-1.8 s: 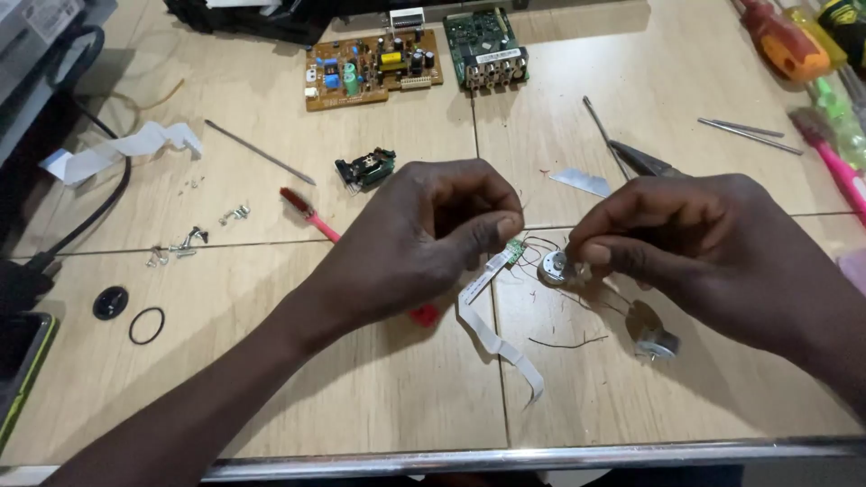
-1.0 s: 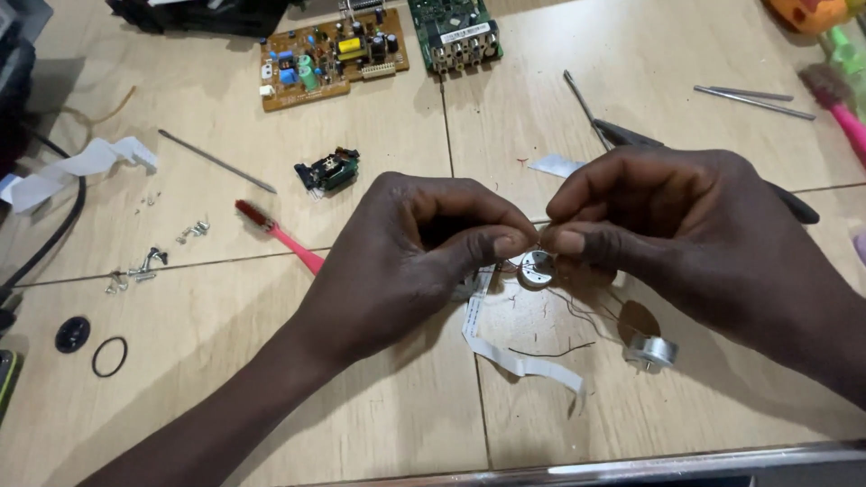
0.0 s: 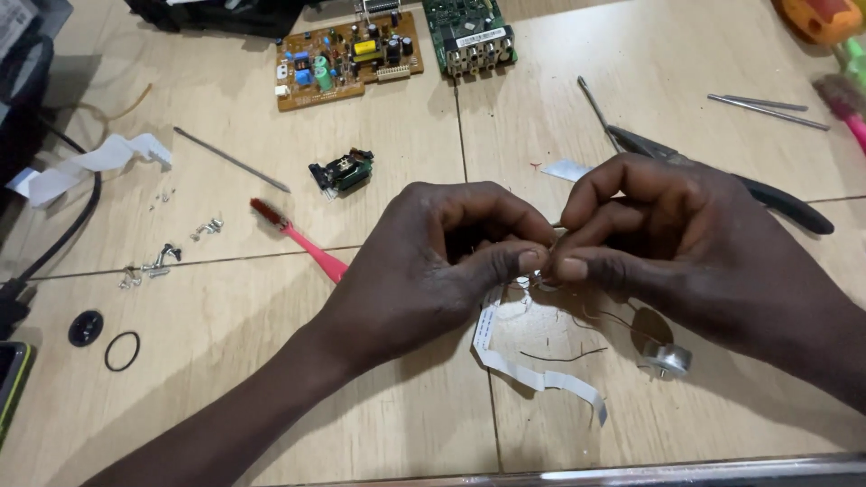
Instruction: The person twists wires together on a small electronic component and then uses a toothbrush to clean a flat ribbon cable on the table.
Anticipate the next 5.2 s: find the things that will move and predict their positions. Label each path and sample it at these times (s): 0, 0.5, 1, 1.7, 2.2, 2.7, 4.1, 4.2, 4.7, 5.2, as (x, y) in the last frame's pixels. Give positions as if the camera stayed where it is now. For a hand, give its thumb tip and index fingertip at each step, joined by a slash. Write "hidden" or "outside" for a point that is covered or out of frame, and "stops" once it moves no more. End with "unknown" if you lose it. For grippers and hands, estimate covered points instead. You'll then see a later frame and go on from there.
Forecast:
small motors wired to a green board with ribbon cable: (533, 280) (536, 282) (539, 280) (559, 277) (552, 265) stops
left hand: (543, 253)/(550, 251) (549, 253)/(559, 256) (549, 252)/(561, 256) (546, 261)/(553, 267) (538, 251)/(543, 257) (530, 261)/(532, 272) (543, 255)/(534, 260) (543, 257)/(533, 262) (539, 252)/(533, 260) (548, 257)/(547, 258)
right hand: (557, 271)/(562, 236) (558, 273)/(561, 237) (554, 278)/(555, 242) (572, 245)/(561, 251) (584, 214)/(573, 263) (561, 253)/(557, 249) (580, 255)/(570, 240) (573, 244)/(555, 238) (588, 237)/(565, 227) (566, 251)/(560, 257)

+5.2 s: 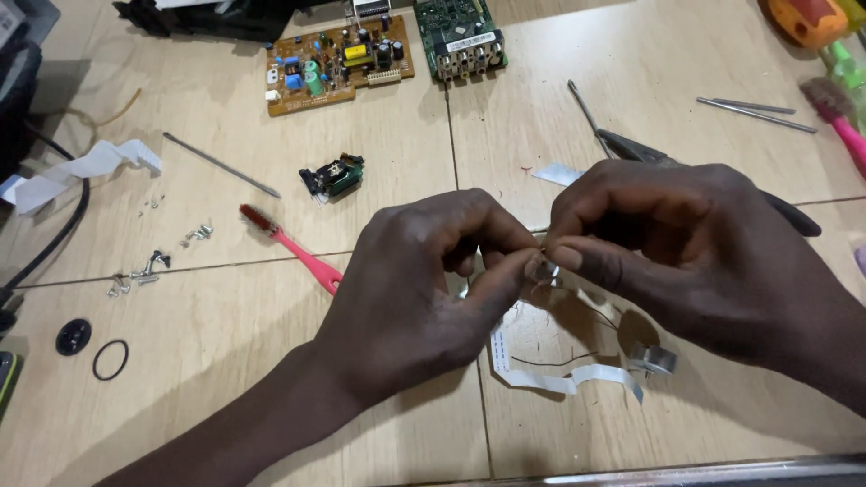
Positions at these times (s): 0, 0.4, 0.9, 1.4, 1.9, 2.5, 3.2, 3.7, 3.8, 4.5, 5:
left hand: (535, 260)/(534, 261) (532, 263)/(536, 282) (518, 251)/(515, 262) (521, 260)/(524, 270) (527, 260)/(531, 269) (518, 252)/(516, 262) (518, 258)/(512, 265) (541, 268)/(523, 283) (547, 279)/(540, 294) (533, 269)/(515, 278) (537, 262)/(519, 276)
right hand: (553, 253)/(548, 260) (563, 252)/(554, 246) (541, 253)/(526, 264) (545, 241)/(537, 245) (542, 255)/(551, 242) (540, 235)/(548, 219) (562, 219)/(583, 209) (554, 258)/(602, 241) (576, 289)/(606, 310) (537, 252)/(547, 237) (554, 271)/(570, 215)

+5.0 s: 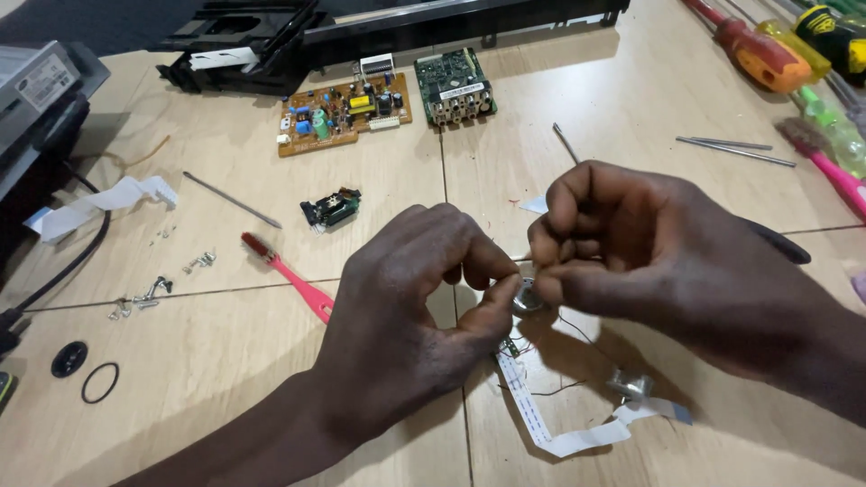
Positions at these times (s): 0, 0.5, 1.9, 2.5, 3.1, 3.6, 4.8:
left hand: (517, 279)/(498, 291) (524, 284)/(505, 294) (521, 281)/(506, 291) (524, 285)/(508, 288) (506, 284)/(509, 293) (522, 284)/(521, 295) (510, 288)/(499, 294)
right hand: (540, 295)/(553, 239) (531, 283)/(532, 295) (530, 277)/(521, 308) (537, 289)/(517, 292) (537, 280)/(526, 273) (539, 257)/(536, 269) (529, 281)/(522, 284)

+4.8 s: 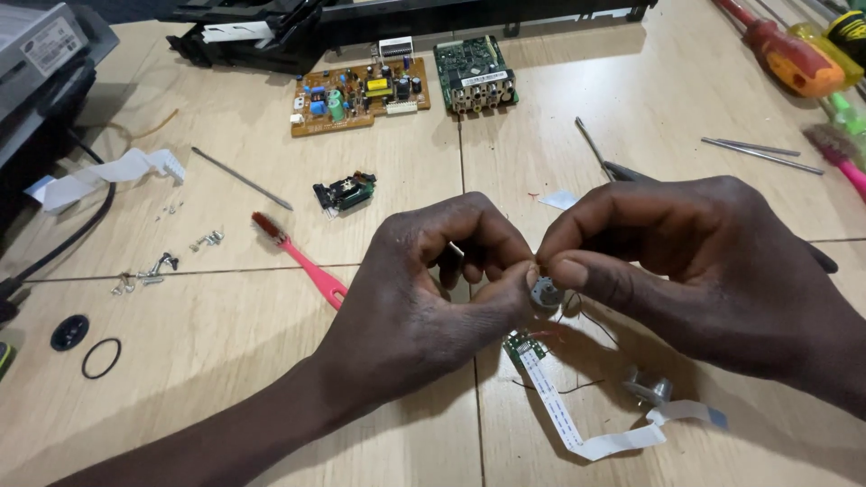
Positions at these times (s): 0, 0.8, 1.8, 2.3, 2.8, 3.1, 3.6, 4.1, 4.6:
left hand: (537, 277)/(524, 282) (538, 273)/(532, 279) (549, 286)/(539, 290) (540, 272)/(538, 279) (539, 273)/(545, 283) stops
right hand: (554, 271)/(544, 274) (567, 249)/(544, 269) (559, 280)/(543, 289) (565, 271)/(545, 280) (566, 273)/(562, 264) (573, 263)/(564, 264) (574, 260)/(565, 254) (573, 264)/(568, 240) (566, 266)/(554, 248)

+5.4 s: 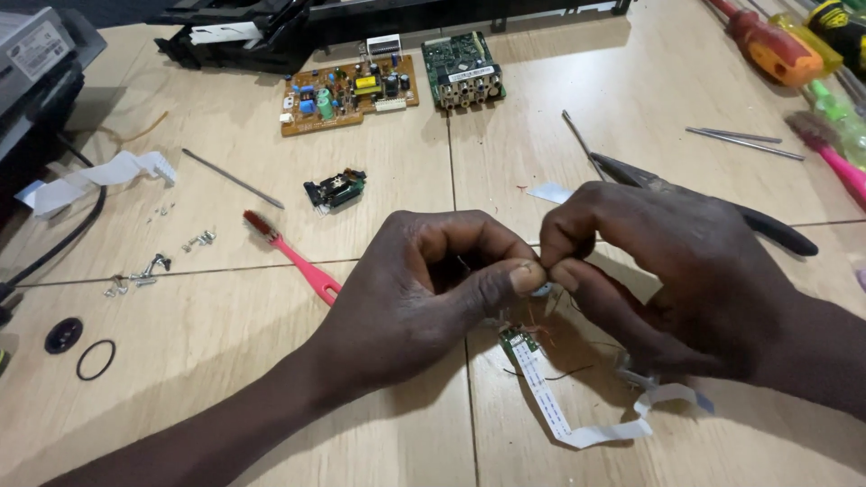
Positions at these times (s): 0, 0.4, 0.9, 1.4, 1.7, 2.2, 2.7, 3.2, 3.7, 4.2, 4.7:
left hand: (541, 274)/(541, 285) (524, 254)/(529, 270) (539, 274)/(542, 288) (521, 246)/(508, 249) (518, 250)/(503, 254) (503, 235)/(501, 247) (518, 255)/(517, 259) (507, 256)/(516, 272) (505, 251)/(504, 280) (487, 213)/(513, 267) (524, 277)/(505, 300)
right hand: (563, 265)/(555, 260) (559, 251)/(550, 236) (568, 271)/(563, 269) (553, 255)/(549, 214) (537, 279)/(535, 232) (550, 255)/(532, 238) (550, 265)/(535, 244) (547, 276)/(532, 252) (547, 274)/(536, 250) (550, 269)/(535, 245) (549, 267)/(537, 245)

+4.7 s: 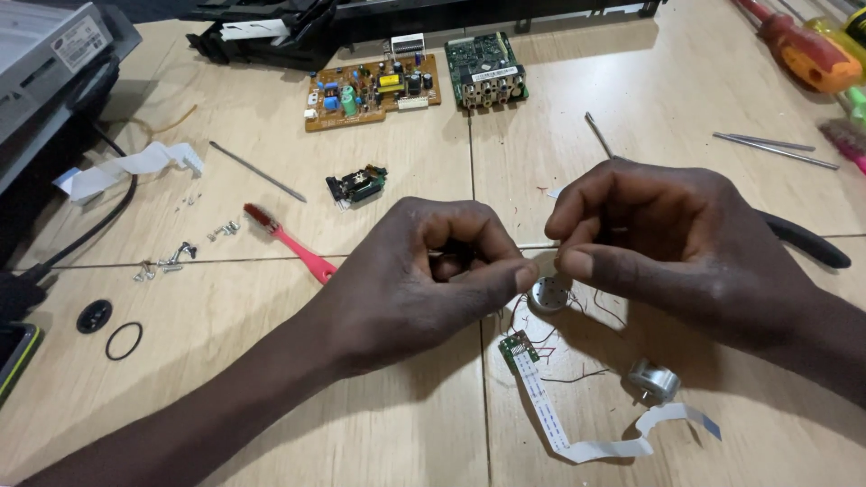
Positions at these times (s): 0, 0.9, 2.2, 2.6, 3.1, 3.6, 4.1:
small motors wired to a green board with ribbon cable: (548, 295) (546, 296) (544, 293) (543, 298) (522, 319) (510, 351) (521, 351)
left hand: (539, 271)/(519, 294) (536, 260)/(534, 298) (530, 272)/(534, 293) (512, 226)/(523, 256) (520, 360)/(522, 318) (518, 339)/(510, 334) (525, 324)/(539, 323)
right hand: (565, 262)/(554, 240) (565, 265)/(549, 241) (564, 263)/(551, 240) (565, 260)/(551, 231) (576, 251)/(565, 227) (573, 359)/(576, 322) (546, 342)/(566, 339)

